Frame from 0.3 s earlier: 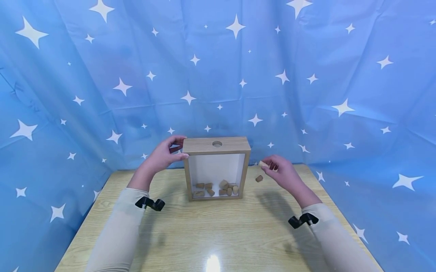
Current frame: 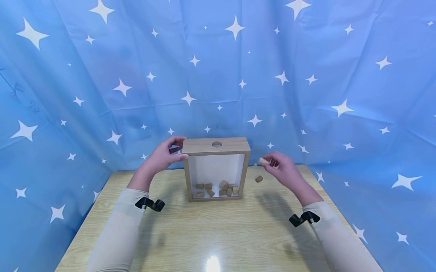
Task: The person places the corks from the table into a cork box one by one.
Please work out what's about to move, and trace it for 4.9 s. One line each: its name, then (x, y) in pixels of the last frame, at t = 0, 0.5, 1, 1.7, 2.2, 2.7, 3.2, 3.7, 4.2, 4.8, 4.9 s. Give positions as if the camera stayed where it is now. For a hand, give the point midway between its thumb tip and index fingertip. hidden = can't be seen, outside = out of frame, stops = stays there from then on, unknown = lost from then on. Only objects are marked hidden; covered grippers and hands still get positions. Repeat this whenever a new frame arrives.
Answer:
small tan cork: (263, 162) (263, 154) (260, 146) (247, 141) (238, 141) (226, 139) (219, 142) (217, 160) hidden hidden hidden
right hand: (268, 163) (267, 155) (266, 147) (252, 143) (244, 143) (232, 140) (227, 141) (224, 142) (239, 141) (269, 151) (270, 154)

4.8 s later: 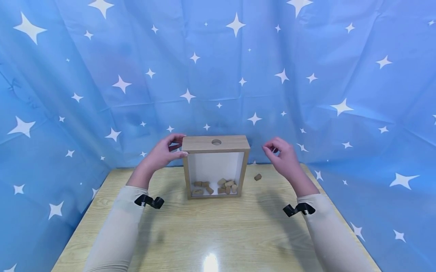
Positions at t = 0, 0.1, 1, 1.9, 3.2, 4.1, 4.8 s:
small brown cork: (258, 177) (258, 177) (258, 177) (259, 175) (261, 178) (263, 171) (261, 160)
right hand: (269, 149) (269, 152) (266, 172) (261, 175) (263, 179) (265, 171) (267, 160)

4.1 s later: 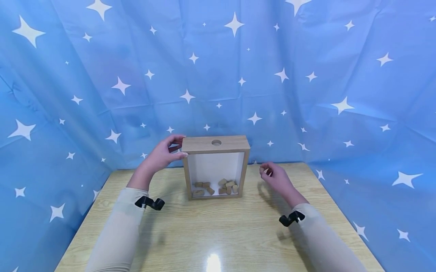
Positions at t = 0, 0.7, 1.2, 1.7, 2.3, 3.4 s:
small brown cork: (263, 171) (262, 160) (259, 147) (256, 133) (236, 131) (217, 141)
right hand: (266, 171) (268, 160) (266, 149) (264, 135) (245, 133) (226, 141)

